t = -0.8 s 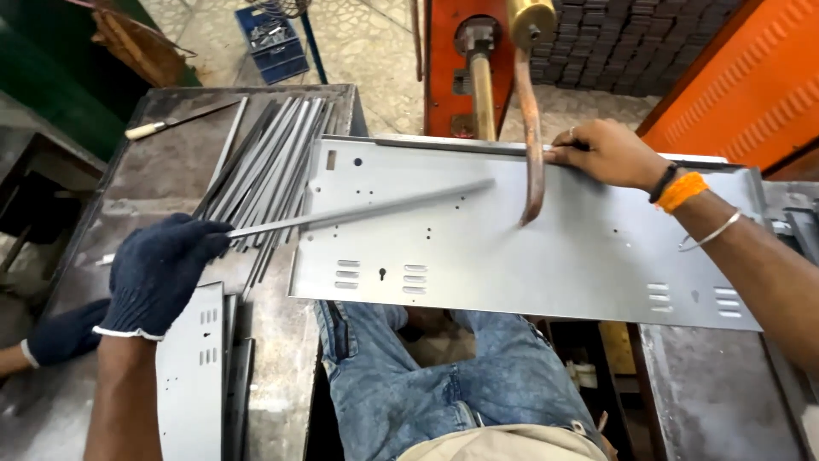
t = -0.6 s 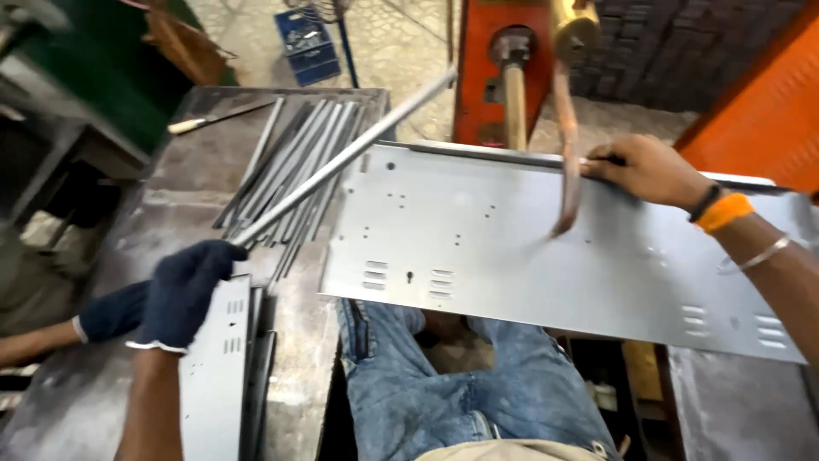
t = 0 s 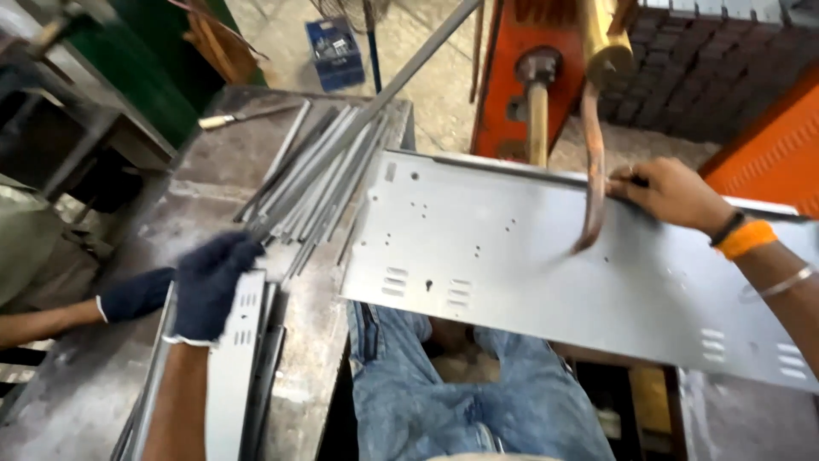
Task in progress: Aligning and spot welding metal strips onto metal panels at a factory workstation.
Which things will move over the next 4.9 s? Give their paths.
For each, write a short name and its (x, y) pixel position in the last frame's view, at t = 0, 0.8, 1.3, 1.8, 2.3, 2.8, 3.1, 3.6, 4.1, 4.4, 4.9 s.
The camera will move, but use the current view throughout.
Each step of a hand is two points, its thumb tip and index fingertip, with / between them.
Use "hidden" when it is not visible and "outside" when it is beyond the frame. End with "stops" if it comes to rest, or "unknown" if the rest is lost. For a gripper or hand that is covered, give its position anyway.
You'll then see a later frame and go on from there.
long thin metal strip: (362, 118) (198, 177) (369, 224) (410, 183) (437, 194) (533, 226) (583, 218) (583, 220) (566, 223) (575, 203) (580, 197)
large vented metal panel: (582, 260) (583, 266) (563, 274) (557, 279) (557, 277) (557, 275) (580, 280) (584, 278) (577, 271) (584, 274) (578, 269)
left hand: (250, 250)/(260, 245) (220, 133)/(262, 137) (448, 246)/(465, 224) (544, 224)/(559, 211) (377, 162)/(399, 173) (472, 191)/(485, 203) (509, 180)/(513, 198) (515, 187)/(517, 202) (503, 198)/(505, 207) (512, 183)/(517, 192) (486, 166)/(486, 183)
right hand: (614, 189)/(611, 185) (610, 194)/(610, 189) (601, 200)/(609, 197) (601, 206)/(598, 197) (599, 210)/(601, 196) (608, 216)/(604, 195) (607, 226)/(605, 194) (610, 207)/(609, 189) (612, 193)/(604, 183) (612, 196)/(603, 186) (618, 200)/(608, 184)

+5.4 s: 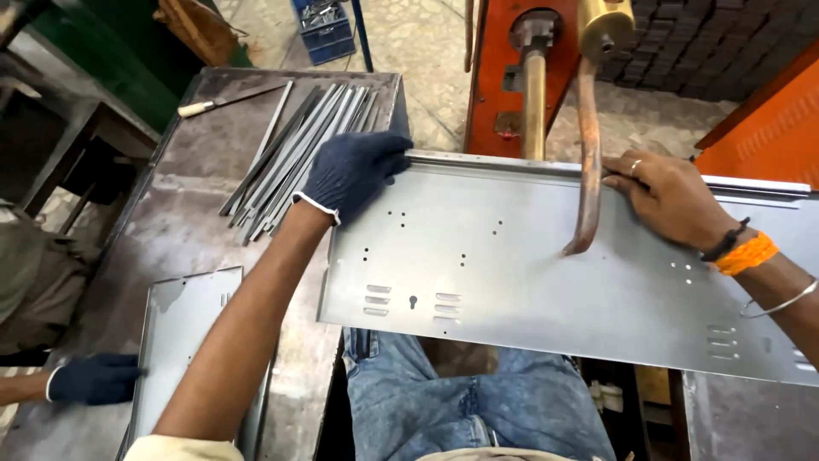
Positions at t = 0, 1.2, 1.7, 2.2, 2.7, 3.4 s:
long thin metal strip: (576, 181) (583, 185) (582, 197) (591, 254) (630, 253) (665, 266)
large vented metal panel: (576, 262) (578, 263) (563, 279) (572, 343) (603, 342) (641, 354)
left hand: (403, 160)/(405, 146) (405, 162)/(414, 141) (398, 177)/(401, 172) (403, 229)/(410, 219) (429, 233)/(437, 227) (491, 241)/(494, 223)
right hand: (613, 182)/(600, 164) (608, 185)/(594, 170) (604, 199)/(621, 198) (627, 250)/(640, 240) (655, 259)/(675, 255) (693, 274)/(721, 272)

